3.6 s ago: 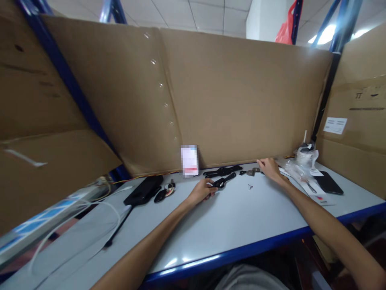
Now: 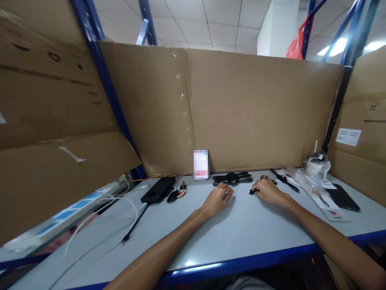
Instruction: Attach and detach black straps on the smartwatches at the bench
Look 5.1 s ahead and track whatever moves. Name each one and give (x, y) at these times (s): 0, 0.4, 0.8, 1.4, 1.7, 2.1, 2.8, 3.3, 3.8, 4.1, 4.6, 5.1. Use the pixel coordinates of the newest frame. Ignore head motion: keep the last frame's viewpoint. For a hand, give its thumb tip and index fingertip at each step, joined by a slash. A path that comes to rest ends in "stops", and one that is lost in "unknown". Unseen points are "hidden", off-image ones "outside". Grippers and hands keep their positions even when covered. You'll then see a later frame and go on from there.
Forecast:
square gray metal plate: hidden (261, 184) (266, 191) (265, 190) (269, 191) (273, 195) stops
square gray metal plate: (264, 177) (264, 177) (264, 177) (264, 177) (264, 177) (264, 177) (264, 177) (263, 177) (264, 175) (242, 191) (239, 199) (237, 200)
small black plastic mount: (274, 182) hidden hidden hidden hidden (272, 180) (262, 188) (258, 192) stops
left hand: (232, 192)/(234, 196) (231, 192)/(235, 194) (230, 192)/(234, 194) (230, 193)/(234, 195) (231, 192)/(234, 195) (231, 192)/(234, 196) (231, 192)/(234, 196) (231, 193)/(234, 195) (231, 192)/(234, 195) (238, 196)/(238, 199) (234, 198)/(233, 204) (231, 197)/(229, 203)
right hand: (258, 191)/(252, 192) (257, 181)/(253, 183) (266, 185)/(262, 182) (269, 196)/(265, 191) (270, 197)/(267, 189) (276, 184)/(275, 183) (263, 189)/(262, 186) (263, 180)/(266, 178) (262, 177)/(261, 173) (243, 194)/(242, 191) (268, 190)/(265, 187) (275, 202)/(276, 196)

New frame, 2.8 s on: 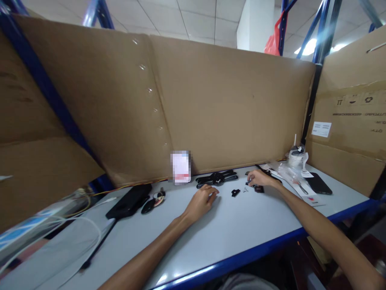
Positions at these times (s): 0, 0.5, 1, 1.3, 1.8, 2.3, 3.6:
square gray metal plate: (259, 189) (259, 189) (259, 189) (259, 189) (259, 189) (259, 190) (254, 178)
square gray metal plate: (248, 173) (249, 173) (250, 171) (227, 190) (225, 198) stops
left hand: (216, 192)/(220, 195) (216, 193)/(220, 195) (216, 192)/(220, 194) (223, 195)/(224, 198) (219, 198)/(219, 204) (217, 197)/(215, 203) (204, 188)/(210, 184)
right hand: (250, 185)/(248, 181) (249, 176)/(252, 174) (248, 173)/(247, 170) (229, 192)/(228, 190) (254, 185)/(251, 182) (261, 196)/(261, 190) (254, 173)/(255, 176)

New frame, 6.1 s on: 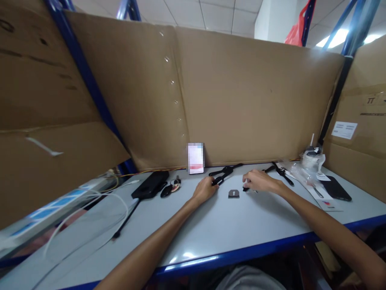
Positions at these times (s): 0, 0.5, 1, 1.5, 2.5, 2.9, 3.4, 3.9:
black smartwatch with straps: (218, 180) (215, 175) (225, 180) (229, 183) stops
square gray metal plate: (233, 193) (234, 195) (234, 181) (228, 182) stops
left hand: (217, 186)/(216, 185) (219, 175)/(216, 179) (226, 179)/(223, 186) (231, 182)/(229, 189) stops
right hand: (244, 185)/(243, 184) (235, 202)/(237, 195) (233, 184)/(239, 182) (231, 185)/(234, 187) stops

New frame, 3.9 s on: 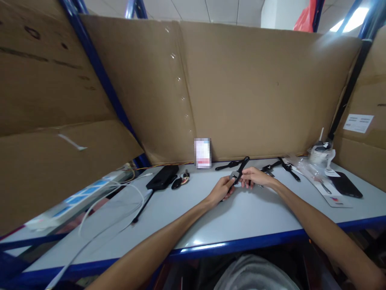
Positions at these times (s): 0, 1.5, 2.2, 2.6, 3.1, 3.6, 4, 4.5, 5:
right hand: (239, 178)/(241, 182) (258, 180)/(263, 178) (261, 189)/(257, 187) (260, 186)/(259, 186) (265, 173)/(263, 173) (265, 177)/(272, 173) (268, 179)/(269, 174) (269, 175)/(268, 175) (270, 183)/(269, 185)

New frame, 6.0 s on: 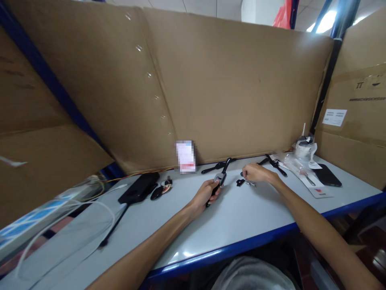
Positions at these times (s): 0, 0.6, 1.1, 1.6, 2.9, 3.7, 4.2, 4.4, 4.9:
black smartwatch with straps: (220, 178) (222, 179) (222, 179) (225, 185) stops
small black plastic mount: (240, 182) (238, 183) (238, 183) (226, 181) stops
right hand: (247, 178)/(245, 181) (243, 187)/(239, 182) (240, 185)/(240, 182) (229, 179)/(227, 179) (226, 178)/(227, 179) (225, 179)/(226, 179) (225, 179)/(225, 180) (226, 178)/(225, 180) (227, 173)/(225, 176)

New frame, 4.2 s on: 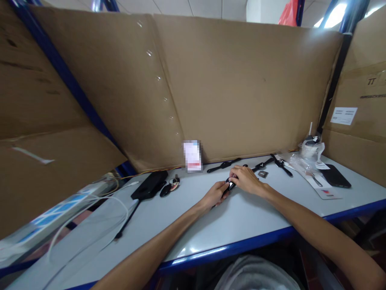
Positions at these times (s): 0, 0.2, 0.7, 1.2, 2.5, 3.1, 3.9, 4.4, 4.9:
right hand: (230, 178)/(230, 179) (231, 178)/(230, 179) (232, 172)/(230, 175) (261, 167)/(262, 171) (249, 185)/(249, 183) (246, 179)/(245, 180) (231, 180)/(230, 180) (231, 179)/(231, 185) (230, 180)/(230, 181)

